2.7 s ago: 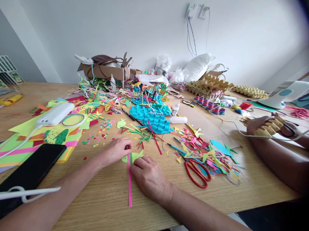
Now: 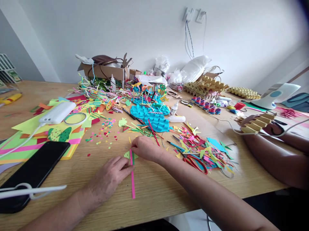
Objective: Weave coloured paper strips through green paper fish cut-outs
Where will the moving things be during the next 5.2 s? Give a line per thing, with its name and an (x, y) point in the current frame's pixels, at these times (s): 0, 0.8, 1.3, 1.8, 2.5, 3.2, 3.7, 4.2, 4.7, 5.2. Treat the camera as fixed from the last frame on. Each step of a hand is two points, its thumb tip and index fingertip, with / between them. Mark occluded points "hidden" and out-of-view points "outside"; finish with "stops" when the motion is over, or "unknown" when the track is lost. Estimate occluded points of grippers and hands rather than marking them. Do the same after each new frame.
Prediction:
light green paper fish: (130, 155) (135, 155) stops
pink paper strip: (133, 176) (133, 177) (133, 177) (133, 177) (132, 177) (131, 174) (132, 161) (131, 159) (132, 160) (136, 158)
left hand: (129, 170)/(135, 169) (123, 156)/(127, 150) (126, 154)/(127, 147) (121, 162)/(127, 159) (125, 178)/(130, 180) (126, 175)/(137, 170) (133, 164)/(133, 169) (132, 163)/(132, 167) (133, 163)/(133, 168) (132, 162)/(134, 165)
right hand: (135, 148)/(133, 151) (153, 165)/(149, 165) (152, 156)/(148, 156) (142, 177)/(142, 179) (139, 199)/(138, 200) (138, 175)/(137, 178) (148, 159)/(143, 160) unknown

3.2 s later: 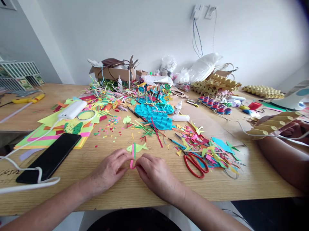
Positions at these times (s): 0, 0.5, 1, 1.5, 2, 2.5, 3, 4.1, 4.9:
pink paper strip: (132, 164) (133, 153) (132, 152) (133, 152) (137, 151) (138, 150) (144, 152) (143, 152) (152, 152)
left hand: (128, 165)/(137, 161) (133, 155)/(133, 160) (133, 155)/(133, 159) (134, 154)/(134, 159) (133, 154)/(135, 157) (133, 153)/(134, 158) (125, 155)/(134, 153) stops
right hand: (138, 165)/(137, 168) (146, 150)/(142, 151) unknown

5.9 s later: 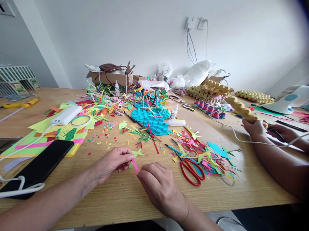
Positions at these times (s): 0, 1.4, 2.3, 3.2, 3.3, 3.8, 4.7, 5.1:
pink paper strip: (135, 166) (136, 161) (133, 157) (132, 159) stops
left hand: (137, 155)/(130, 163) (136, 152)/(131, 154) (133, 148)/(131, 151) (131, 148)/(131, 150) stops
right hand: (142, 176)/(138, 180) (139, 168)/(140, 173) (135, 167)/(136, 171) stops

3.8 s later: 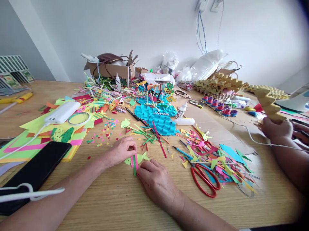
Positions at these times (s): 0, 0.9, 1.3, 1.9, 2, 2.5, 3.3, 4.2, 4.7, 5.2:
pink paper strip: (137, 164) (137, 164) (137, 165) (137, 166) (137, 167) (138, 169) stops
left hand: (135, 151)/(134, 154) (135, 150)/(135, 153) (134, 150)/(135, 153) (133, 148)/(137, 151) (132, 146)/(137, 149) (131, 175)/(139, 176) (132, 177)/(138, 176) stops
right hand: (140, 172)/(140, 178) (140, 172)/(141, 178) (140, 172)/(141, 177) (138, 184)/(139, 185) (139, 191)/(140, 190) (145, 161)/(138, 166) (140, 158)/(138, 163) (140, 158)/(138, 162) (140, 151)/(137, 154) (139, 157)/(137, 161)

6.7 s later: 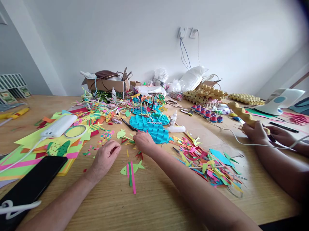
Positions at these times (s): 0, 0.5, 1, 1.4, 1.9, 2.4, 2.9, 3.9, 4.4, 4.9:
long green paper strip: hidden hidden hidden hidden (144, 140) (143, 137) (134, 140) (158, 157) (181, 205) (166, 190)
left hand: (120, 147)/(120, 152) (118, 147)/(121, 147) (119, 147)/(122, 147) (119, 147)/(122, 148) (119, 148)/(123, 148) (120, 148)/(123, 148) (134, 141)/(133, 142) (146, 143)/(143, 145) (181, 187)/(182, 201) (156, 173)/(160, 167)
right hand: (139, 142)/(136, 142) (140, 135)/(138, 137) (144, 129)/(140, 129) (146, 134)/(141, 128) (144, 130)/(144, 132) (143, 136)/(142, 128) (137, 143)/(131, 123) (173, 177)/(172, 179) (187, 169)/(179, 172) (164, 187)/(161, 191)

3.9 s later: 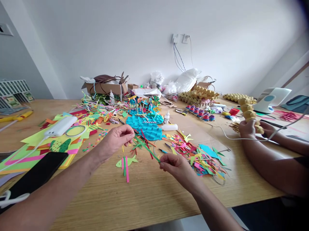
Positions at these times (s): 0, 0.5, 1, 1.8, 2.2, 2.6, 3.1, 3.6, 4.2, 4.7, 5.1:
long green paper strip: (147, 149) (160, 180) (150, 172) (142, 161) (137, 158) (150, 179) (149, 187) (137, 179) stops
left hand: (136, 136)/(133, 138) (158, 164)/(159, 175) (142, 158)/(146, 154) (131, 146)/(126, 152) (128, 146)/(125, 152) (139, 154)/(134, 158) (136, 154)/(132, 158) (130, 155)/(129, 157) stops
right hand: (161, 166)/(161, 168) (168, 155)/(163, 158) (148, 168)/(147, 173) (155, 176)/(151, 186) (168, 167)/(167, 174) (146, 165)/(140, 160) (140, 171)/(136, 172) (134, 173)/(133, 175) (133, 173)/(131, 176) stops

